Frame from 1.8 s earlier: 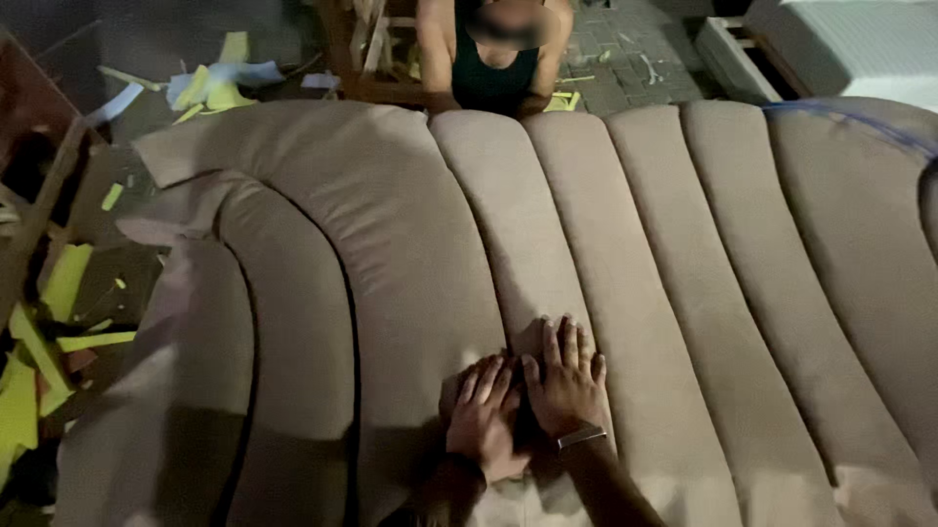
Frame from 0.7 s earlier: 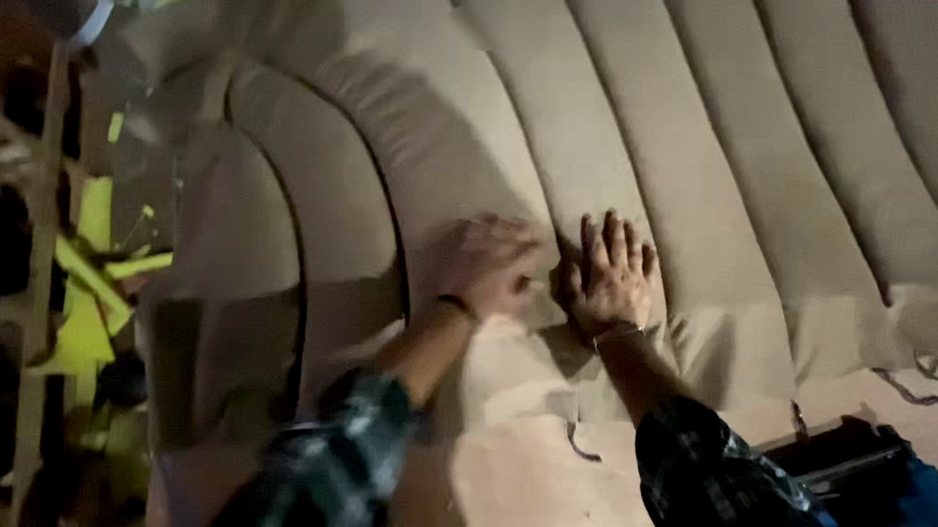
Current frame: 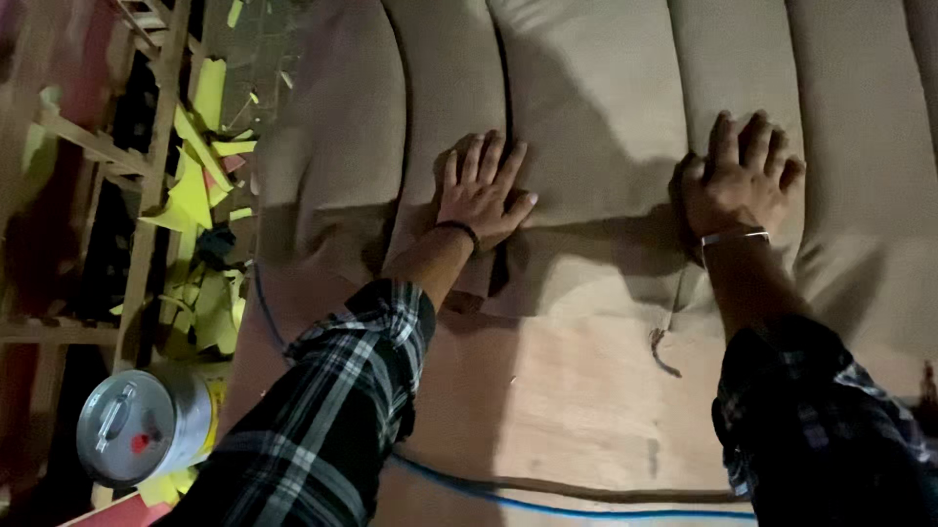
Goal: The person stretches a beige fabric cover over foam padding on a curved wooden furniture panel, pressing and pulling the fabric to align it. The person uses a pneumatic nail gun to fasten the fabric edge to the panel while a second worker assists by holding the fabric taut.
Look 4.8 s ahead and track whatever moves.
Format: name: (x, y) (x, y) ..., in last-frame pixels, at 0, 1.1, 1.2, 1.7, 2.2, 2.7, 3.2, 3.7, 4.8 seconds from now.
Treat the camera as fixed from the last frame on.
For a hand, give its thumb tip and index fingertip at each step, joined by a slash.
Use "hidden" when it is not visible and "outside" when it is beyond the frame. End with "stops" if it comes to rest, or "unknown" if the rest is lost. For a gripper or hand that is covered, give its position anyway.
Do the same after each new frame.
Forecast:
beige fabric cover: (616, 132) (616, 156) (618, 158) (624, 122) (634, 107) (626, 110) (622, 120) (639, 137) (699, 113)
left hand: (531, 201)/(516, 145) (547, 278)/(547, 188) (544, 282)/(546, 188) (500, 345)/(555, 241) (500, 349)/(557, 242) (499, 369)/(548, 263) (503, 380)/(555, 276) (490, 374)/(544, 299) outside
right hand: (697, 161)/(733, 115) (579, 231)/(642, 197) (579, 232)/(640, 198) (586, 266)/(639, 235) (589, 271)/(647, 239) (588, 282)/(644, 248) (591, 292)/(644, 258) (592, 261)/(674, 268) (743, 189)/(791, 210)

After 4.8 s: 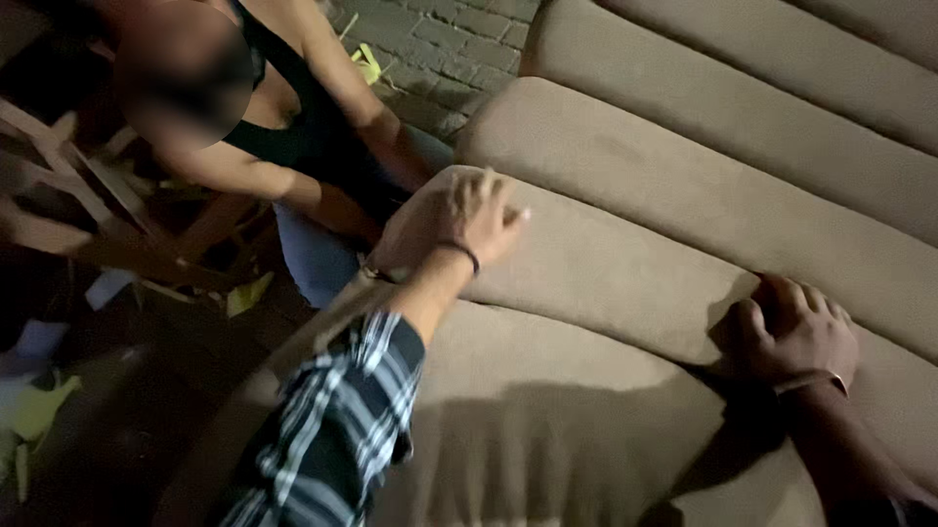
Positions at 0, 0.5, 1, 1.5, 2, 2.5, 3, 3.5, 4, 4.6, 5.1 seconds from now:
beige fabric cover: (645, 293) (657, 305) (640, 285) (639, 288) (647, 350) (647, 356) (684, 395) (703, 418) (665, 392) (687, 424) (671, 413)
left hand: (520, 210)/(506, 180) (614, 242)/(609, 219) (566, 226)/(536, 186) (499, 172)/(463, 176) (568, 285)/(545, 225) (671, 371)/(655, 352) (847, 479)/(844, 462) (899, 522)/(913, 495) outside/(881, 493) outside outside/(930, 497)
right hand: (744, 307)/(777, 280) (753, 318)/(792, 291) (759, 317)/(798, 298) (771, 325)/(813, 306) (758, 329)/(791, 297) (701, 302)/(748, 260) outside outside/(911, 488) (862, 496)/(886, 512) outside outside

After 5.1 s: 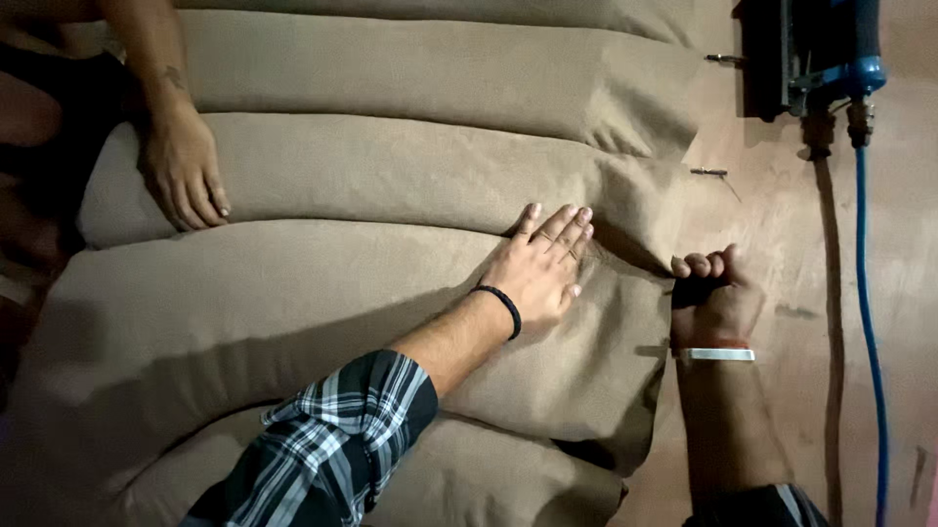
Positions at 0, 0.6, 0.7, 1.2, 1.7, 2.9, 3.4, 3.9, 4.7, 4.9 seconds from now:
beige fabric cover: (381, 249) (380, 250) (385, 254) (406, 256) (402, 247) (372, 239) (369, 234) (379, 192) (365, 243) (365, 252)
blue pneumatic nail gun: (828, 51) (828, 51) (828, 51) (828, 51) (828, 51) (828, 51) (828, 51) (846, 3) (773, 246) (704, 271)
left hand: (575, 288)/(585, 226) (579, 291)/(587, 229) (585, 289)/(595, 227) (259, 214)/(260, 218) (345, 221)/(331, 211) (597, 325)/(597, 271) (604, 341)/(599, 278) (608, 332)/(600, 275) (594, 332)/(607, 269) (600, 347)/(605, 274)
right hand: (740, 245)/(726, 264) (629, 267)/(650, 273) (631, 270)/(656, 273) (632, 248)/(637, 268) (629, 250)/(655, 275) (622, 277)/(646, 282) (645, 278)/(654, 277) (827, 72)/(892, 44) (768, 286)/(790, 273) (713, 302)/(738, 291)

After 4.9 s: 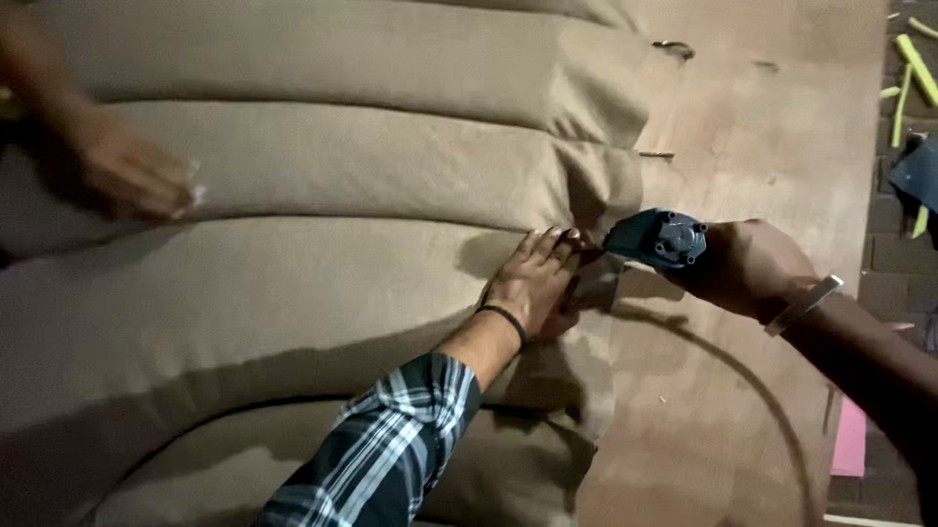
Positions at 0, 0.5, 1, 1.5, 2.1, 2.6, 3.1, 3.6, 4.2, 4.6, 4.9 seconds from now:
beige fabric cover: (337, 242) (332, 254) (335, 249) (333, 254) (323, 242) (326, 230) (318, 262) (320, 240) (330, 209) (295, 199) (289, 196)
blue pneumatic nail gun: (667, 244) (643, 253) (663, 259) (665, 262) (720, 191) (705, 198) stops
left hand: (572, 317)/(572, 249) (579, 319)/(582, 243) (583, 312)/(591, 241) (570, 303)/(586, 237) (563, 308)/(567, 235) (559, 290)/(567, 222) (474, 293)/(468, 233) (368, 271)/(331, 222) (303, 206)/(301, 180) (235, 205)/(242, 199) (197, 205)/(204, 202)
right hand: (670, 270)/(689, 258) (658, 276)/(679, 272) (664, 289)/(688, 282) (670, 292)/(699, 285) (692, 222)/(719, 168) (572, 316)/(601, 277) (583, 308)/(598, 280) (598, 239)/(613, 229) (380, 212)/(392, 190) (307, 220)/(297, 176) (292, 226)/(283, 185)

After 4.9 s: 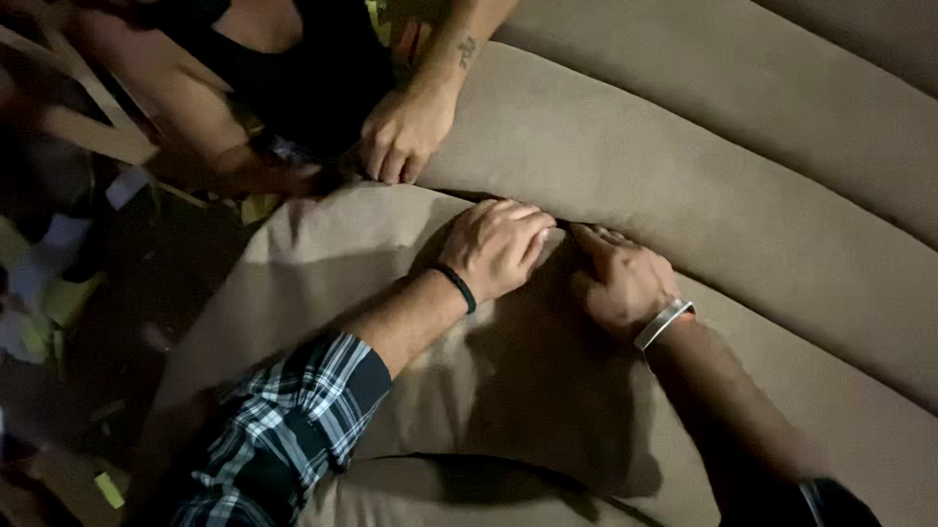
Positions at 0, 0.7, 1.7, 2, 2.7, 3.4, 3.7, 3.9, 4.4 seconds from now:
beige fabric cover: (623, 263) (586, 241) (666, 316) (673, 321) (758, 330) (693, 281) (668, 268) (646, 253) (617, 249)
left hand: (543, 231)/(541, 228) (469, 208)/(469, 201) (603, 303)/(609, 260) (676, 326)/(686, 301) (639, 300)/(640, 284) (741, 269)/(771, 189) (557, 176)/(549, 103) (548, 154)/(537, 80) (534, 195)/(537, 171)
right hand: (593, 287)/(594, 236) (535, 285)/(521, 209) (782, 406)/(829, 380) (681, 332)/(711, 302) (852, 370)/outside (675, 294)/(713, 209) (688, 305)/(696, 247) (630, 325)/(643, 253) (537, 290)/(534, 221)

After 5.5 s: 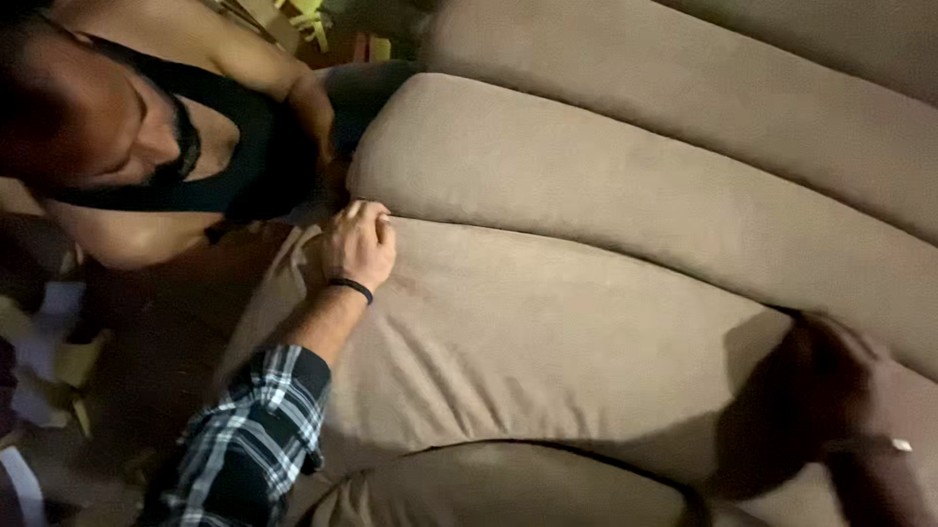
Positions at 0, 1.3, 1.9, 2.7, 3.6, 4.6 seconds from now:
beige fabric cover: (616, 263) (532, 240) (531, 233) (545, 242) (554, 237) (568, 210)
left hand: (383, 217)/(381, 213) (441, 231)/(445, 202) stops
right hand: (799, 348)/(819, 327) (454, 246)/(455, 209) (460, 247)/(460, 200) (461, 249)/(460, 203) (456, 243)/(459, 203) (449, 240)/(452, 210)

